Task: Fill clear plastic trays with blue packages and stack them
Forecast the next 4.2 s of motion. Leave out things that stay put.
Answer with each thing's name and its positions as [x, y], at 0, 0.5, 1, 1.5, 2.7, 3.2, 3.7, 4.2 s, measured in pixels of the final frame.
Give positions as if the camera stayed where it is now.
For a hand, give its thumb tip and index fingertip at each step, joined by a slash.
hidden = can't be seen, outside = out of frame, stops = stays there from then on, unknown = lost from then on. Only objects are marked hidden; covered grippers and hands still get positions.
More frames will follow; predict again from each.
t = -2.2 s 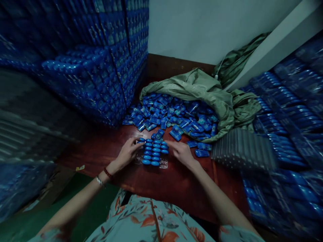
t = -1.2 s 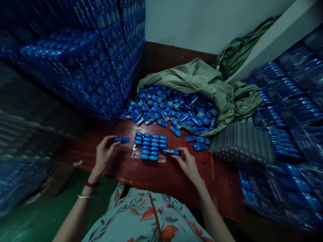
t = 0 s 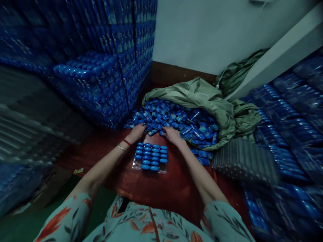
small blue package: [143, 127] [123, 140] [136, 160] [138, 156] stops
small blue package: [164, 132] [182, 159] [164, 166] [163, 160] [164, 163] stops
small blue package: hidden hidden hidden hidden [152, 132] [127, 136] [118, 158] [136, 163]
small blue package: hidden [184, 151] [184, 151] [184, 151] [176, 174] [167, 169] [172, 177] [170, 168]
left hand: [145, 132]/[147, 129] [126, 142]/[125, 139] [131, 164]/[136, 159] [135, 162]/[143, 161] [150, 133]/[150, 129] [131, 137]/[130, 133] [117, 158]/[115, 151] [128, 168]/[137, 162]
right hand: [165, 133]/[162, 128] [179, 161]/[179, 155] [171, 171]/[161, 164] [168, 169]/[160, 163] [177, 177]/[176, 169] [171, 171]/[167, 167] [173, 179]/[173, 171] [173, 170]/[171, 165]

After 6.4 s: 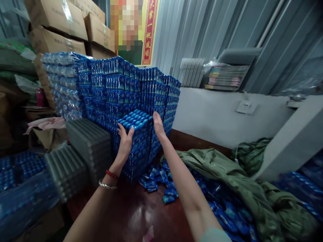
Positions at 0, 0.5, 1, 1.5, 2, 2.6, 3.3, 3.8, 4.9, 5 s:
left hand: [132, 129]/[118, 122] [137, 151]/[128, 140] [153, 193]/[149, 180] [201, 240]/[204, 218] outside [179, 217]/[177, 200] [162, 165]/[161, 160] [168, 181]/[166, 177] [157, 237]/[153, 209] [157, 236]/[153, 206]
right hand: [154, 111]/[154, 110] [174, 203]/[171, 199] outside outside outside outside [188, 191]/[184, 190] [169, 163]/[166, 160] outside outside

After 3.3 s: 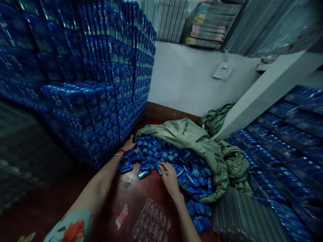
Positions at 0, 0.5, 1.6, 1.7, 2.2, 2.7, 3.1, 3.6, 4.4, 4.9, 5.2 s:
clear plastic tray: [152, 223] [152, 223] outside outside outside outside outside outside outside outside outside
small blue package: hidden hidden [126, 206] [126, 206] [122, 196] [124, 228] [124, 232] [125, 241] [137, 228] [133, 223] [133, 223]
small blue package: hidden hidden [134, 207] [134, 207] [132, 200] [171, 238] outside [155, 239] [145, 230] [143, 227] [143, 227]
left hand: [136, 142]/[135, 137] [142, 157]/[141, 153] [130, 214]/[126, 190] [130, 213]/[126, 187] [124, 206]/[127, 193] [121, 228]/[122, 214] [122, 235]/[126, 217] outside/[126, 227] [130, 222]/[135, 222] [137, 197]/[134, 191] [140, 186]/[138, 182]
right hand: [161, 165]/[158, 164] [143, 140]/[139, 137] outside/[157, 222] [153, 236]/[157, 218] [129, 207]/[131, 198] outside/[173, 234] outside [154, 240]/outside [148, 227]/[148, 222] [152, 204]/[152, 209] [142, 196]/[148, 194]

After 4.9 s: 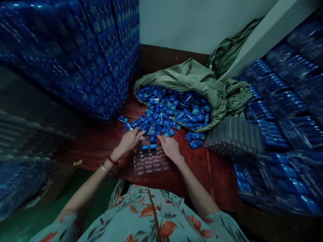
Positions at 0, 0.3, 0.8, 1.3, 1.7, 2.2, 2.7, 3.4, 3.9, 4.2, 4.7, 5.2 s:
clear plastic tray: [151, 161] [151, 161] [151, 161] [151, 156] [149, 157] [145, 154] stops
small blue package: hidden [141, 128] [133, 155] [139, 147] [144, 147] [143, 148] [141, 145] stops
small blue package: hidden [152, 134] [162, 154] [153, 146] [152, 149] [151, 148] stops
small blue package: hidden hidden hidden hidden hidden [128, 128] [126, 126] [139, 153] [143, 152] [141, 150] stops
small blue package: hidden hidden hidden hidden hidden [148, 129] [146, 130] [165, 155] [151, 153] stops
small blue package: hidden hidden hidden hidden hidden hidden hidden hidden hidden [137, 123] [134, 122] [122, 154]
small blue package: hidden hidden hidden hidden hidden hidden hidden hidden hidden [162, 133] [160, 131] [160, 159]
left hand: [145, 134]/[142, 132] [147, 129]/[144, 127] [130, 160]/[130, 153] [137, 154]/[144, 149] [140, 154]/[146, 149] [144, 155]/[149, 153] [133, 127]/[128, 120] [136, 157]/[139, 153] [144, 157]/[149, 154] [142, 156]/[147, 152] [137, 125]/[139, 122] [121, 158]/[121, 154]
right hand: [157, 137]/[158, 141] [149, 134]/[154, 134] [165, 156]/[164, 153] [161, 149]/[154, 147] [157, 154]/[152, 150] [152, 152]/[149, 152] [149, 132]/[144, 127] [168, 157]/[168, 154] [155, 156]/[151, 154] [151, 156]/[147, 152] [163, 136]/[156, 131] [165, 161]/[163, 155]

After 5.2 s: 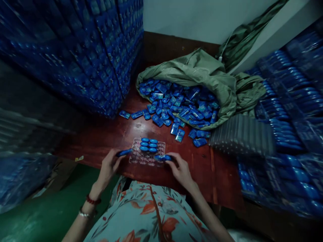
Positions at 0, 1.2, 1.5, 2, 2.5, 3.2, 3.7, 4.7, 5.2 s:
small blue package: [124, 153] [144, 155] stops
small blue package: [163, 158] [153, 157] stops
small blue package: [137, 115] [137, 115] [137, 116] [127, 154] [145, 157] [142, 152] stops
small blue package: [180, 135] [180, 135] [180, 136] [177, 158] [155, 159] [149, 156] stops
small blue package: [125, 114] [125, 114] [125, 114] [125, 114] [125, 114] [125, 114] [131, 129] [139, 157] [141, 159]
small blue package: hidden [175, 130] [175, 130] [175, 130] [175, 130] [175, 130] [174, 138] [173, 162] [152, 162]
left hand: [123, 156]/[123, 151] [137, 137]/[142, 133] [137, 118]/[139, 114] [121, 158]/[124, 153] [141, 161]/[148, 156] [131, 128]/[133, 121] [133, 131]/[132, 124] [136, 161]/[144, 158] [140, 163]/[145, 162]
right hand: [168, 159]/[166, 154] [173, 144]/[170, 138] [180, 133]/[183, 127] [179, 156]/[179, 150] [161, 161]/[155, 157] [166, 145]/[161, 142] [172, 142]/[173, 134] [174, 163]/[173, 163] [154, 165]/[152, 161]

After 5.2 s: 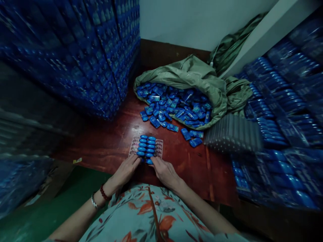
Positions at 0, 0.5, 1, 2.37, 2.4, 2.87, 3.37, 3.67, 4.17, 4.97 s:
small blue package: hidden [144, 116] [146, 114] [130, 134] [130, 134] [135, 133] stops
small blue package: hidden [173, 127] [172, 125] [159, 136] stops
small blue package: hidden hidden hidden [142, 115] [142, 115] [142, 115] [142, 115] [142, 114] [126, 122] [134, 137]
small blue package: hidden hidden hidden [162, 123] [162, 123] [162, 123] [162, 123] [162, 122] [174, 140] [158, 139]
left hand: [139, 163]/[144, 162] [142, 159]/[146, 156] [155, 122]/[155, 116] [128, 134]/[128, 130] [129, 133]/[128, 129] [134, 136]/[137, 135] [136, 133]/[139, 131] [145, 119]/[143, 112] [124, 128]/[129, 122] [132, 141]/[137, 136]
right hand: [152, 164]/[150, 160] [150, 162]/[148, 158] [172, 130]/[170, 122] [166, 139]/[156, 133] [165, 139]/[156, 133] [163, 137]/[156, 135] [159, 136]/[155, 134] [163, 124]/[163, 120] [174, 142]/[175, 138] [163, 142]/[156, 141]

